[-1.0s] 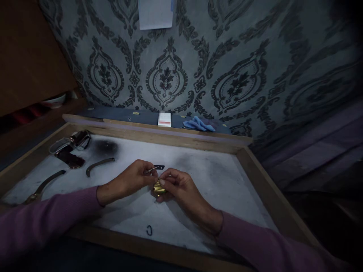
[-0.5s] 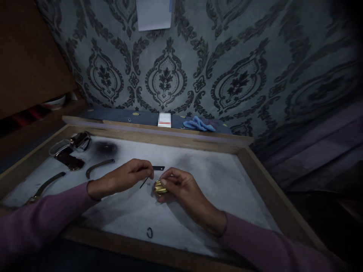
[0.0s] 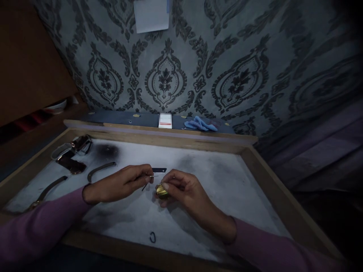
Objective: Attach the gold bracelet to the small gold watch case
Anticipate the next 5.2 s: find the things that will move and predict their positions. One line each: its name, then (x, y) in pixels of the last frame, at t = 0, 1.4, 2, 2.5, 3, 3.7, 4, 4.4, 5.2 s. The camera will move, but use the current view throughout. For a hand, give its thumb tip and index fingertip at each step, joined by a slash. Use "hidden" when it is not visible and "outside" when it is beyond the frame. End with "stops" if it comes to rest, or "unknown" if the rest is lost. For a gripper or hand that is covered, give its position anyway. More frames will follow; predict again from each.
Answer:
small gold watch case: (162, 192) (159, 199) stops
thin silver pin tool: (152, 176) (144, 177) (144, 179) (145, 179) (145, 179) (147, 182) stops
left hand: (154, 178)/(151, 186) (155, 182)/(145, 186) (156, 183)/(146, 186) stops
right hand: (160, 183)/(162, 189) (156, 190)/(159, 195) stops

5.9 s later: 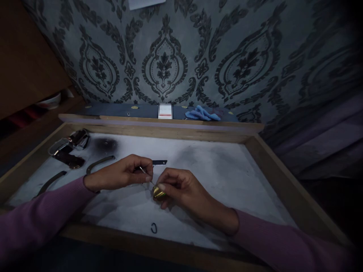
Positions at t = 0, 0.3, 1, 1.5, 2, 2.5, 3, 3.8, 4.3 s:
small gold watch case: (159, 193) (159, 194) (159, 198) (161, 194) (163, 192) (163, 189) (165, 187) stops
thin silver pin tool: (147, 175) (147, 175) (147, 180) (146, 176) (147, 176) (148, 176) (154, 179) (154, 177) (155, 175)
left hand: (155, 180)/(148, 182) (155, 180)/(149, 182) (156, 186)/(152, 192) (154, 179)/(150, 187) (154, 179)/(150, 184) (154, 180)/(151, 185) (154, 180)/(155, 185) (153, 178)/(159, 182) (162, 179)/(161, 181)
right hand: (154, 185)/(157, 190) (155, 186)/(158, 191) (153, 191)/(158, 193) (156, 185)/(159, 190) (158, 184)/(159, 191) (158, 182)/(160, 188) (159, 178)/(163, 182) stops

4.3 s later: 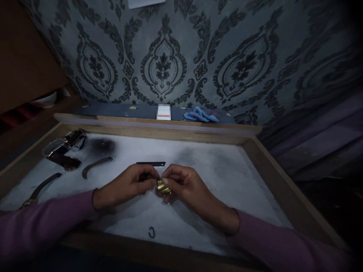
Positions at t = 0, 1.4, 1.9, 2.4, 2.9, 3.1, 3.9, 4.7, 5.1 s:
small gold watch case: (163, 187) (163, 191) (163, 192) (163, 193) (164, 193) (164, 194) (164, 196) (165, 190) (163, 192)
left hand: (160, 181)/(159, 184) (162, 187)/(155, 188) (162, 186)/(155, 188) (161, 186)/(155, 191) (161, 184)/(156, 192) (158, 185)/(155, 193) (156, 187)/(154, 196) (156, 179)/(157, 184) (163, 187)/(157, 187)

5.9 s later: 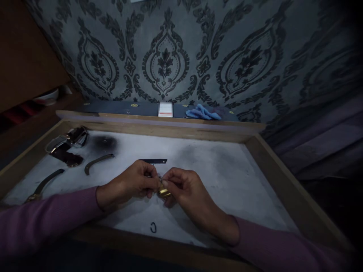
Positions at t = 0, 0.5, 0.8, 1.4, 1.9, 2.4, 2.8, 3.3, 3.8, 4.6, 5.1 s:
small gold watch case: (164, 191) (165, 192) (165, 191) (164, 189) (164, 191) (164, 190) (166, 185) (166, 184) (166, 183) (166, 184) (165, 189)
thin silver pin tool: (154, 177) (154, 177) (154, 177) (154, 176) (154, 176) (154, 176) (156, 169) (156, 171) (156, 172) (154, 171) (151, 172)
left hand: (162, 185)/(157, 186) (162, 186)/(157, 186) (164, 186)/(158, 185) (165, 185)/(157, 185) (164, 187)/(158, 186) (164, 183)/(158, 183) (160, 172)/(158, 180) (155, 174)/(157, 179) (163, 173)/(158, 177) (171, 175)/(159, 176) (170, 180)/(156, 178)
right hand: (160, 181)/(161, 188) (160, 181)/(161, 186) (160, 180)/(162, 185) (159, 179)/(160, 187) (159, 181)/(161, 187) (159, 180)/(160, 184) (159, 176)/(163, 181) (160, 174)/(163, 179) (160, 174)/(162, 179) (161, 174)/(162, 180) (158, 179)/(161, 184)

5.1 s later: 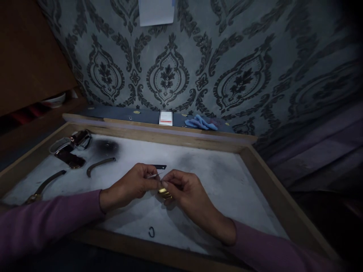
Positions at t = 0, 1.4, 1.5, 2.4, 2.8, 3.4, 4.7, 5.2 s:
small gold watch case: (164, 193) (167, 185) (167, 186) (167, 184) (166, 187) (165, 182) (164, 177) (164, 178)
thin silver pin tool: (153, 176) (158, 179) (158, 179) (159, 178) (159, 179) (155, 175) (153, 171) (153, 171)
left hand: (170, 184)/(156, 182) (161, 181)/(163, 185) (161, 181)/(162, 185) (161, 180)/(163, 183) (163, 180)/(162, 186) (168, 177)/(162, 180) (168, 178)/(158, 175) (164, 176)/(156, 180)
right hand: (158, 182)/(161, 188) (163, 175)/(165, 181) (163, 175)/(165, 181) (164, 175)/(166, 180) (163, 176)/(164, 182) (162, 175)/(163, 180) (161, 179)/(162, 177) (166, 179)/(160, 178)

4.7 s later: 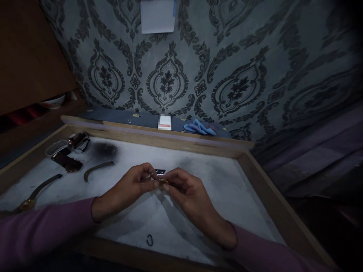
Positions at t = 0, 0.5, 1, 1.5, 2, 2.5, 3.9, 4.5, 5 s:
thin silver pin tool: (153, 177) (152, 176) (152, 177) (154, 175) (152, 176) (152, 177) (151, 176) (147, 169) hidden
left hand: (168, 184)/(157, 181) (163, 182)/(155, 186) (162, 185)/(155, 184) (161, 180)/(149, 183) (158, 185)/(146, 184) (157, 186)/(148, 184) (164, 183)/(156, 186) (158, 176)/(148, 175) (151, 166)/(143, 167)
right hand: (161, 185)/(161, 182) (165, 185)/(159, 184) (164, 184)/(161, 177) (165, 185)/(162, 175) (168, 190)/(157, 175) (167, 193)/(157, 174) (157, 187)/(154, 173) (166, 172)/(163, 168) (166, 189)/(160, 181)

